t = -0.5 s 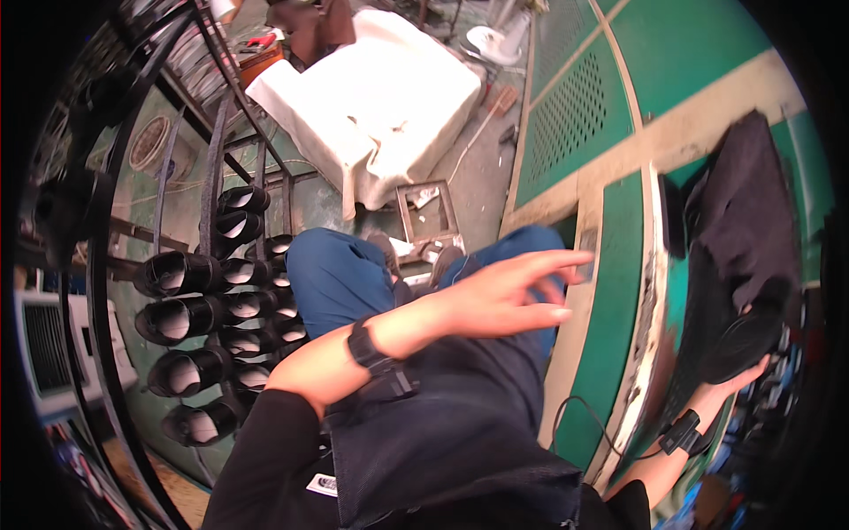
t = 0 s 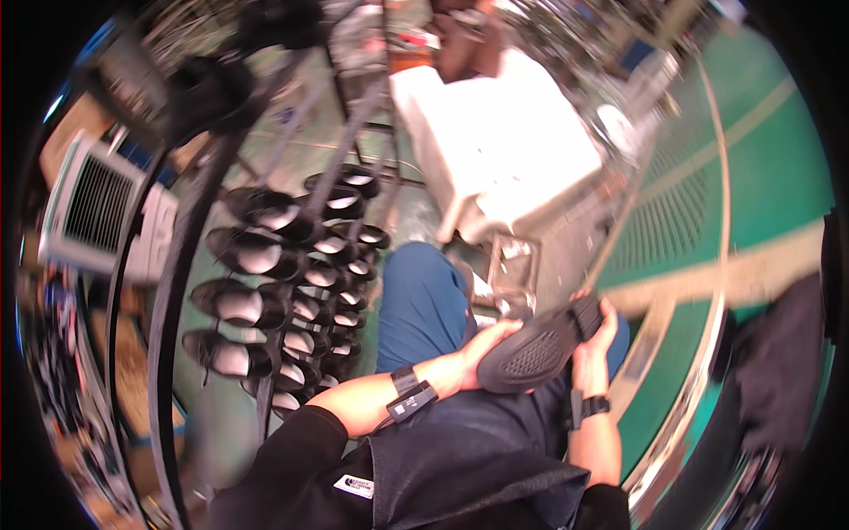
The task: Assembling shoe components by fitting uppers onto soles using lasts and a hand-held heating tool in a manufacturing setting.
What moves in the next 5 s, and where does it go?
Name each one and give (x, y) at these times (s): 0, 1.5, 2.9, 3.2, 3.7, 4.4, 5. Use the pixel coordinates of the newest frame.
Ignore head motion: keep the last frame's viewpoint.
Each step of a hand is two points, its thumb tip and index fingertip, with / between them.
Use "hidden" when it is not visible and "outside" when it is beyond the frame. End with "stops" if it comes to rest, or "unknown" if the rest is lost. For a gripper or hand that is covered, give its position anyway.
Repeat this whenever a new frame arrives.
black leather shoe: (537, 348) (486, 347) (496, 335) (492, 343) (404, 229) (492, 259) (290, 129)
olive green shoe last: hidden hidden hidden hidden (539, 238) (450, 130) (450, 130)
left hand: (521, 326)/(544, 343) (523, 264)/(529, 277) (475, 293)/(493, 283) (488, 361)/(491, 323) (380, 329)/(421, 262) (521, 335)/(505, 309) (349, 154)/(325, 132)
right hand: (605, 302)/(588, 292) (540, 273)/(518, 278) (576, 264)/(548, 254) (535, 265)/(522, 261) (567, 288)/(517, 257) (529, 280)/(518, 245) (520, 299)/(498, 290)

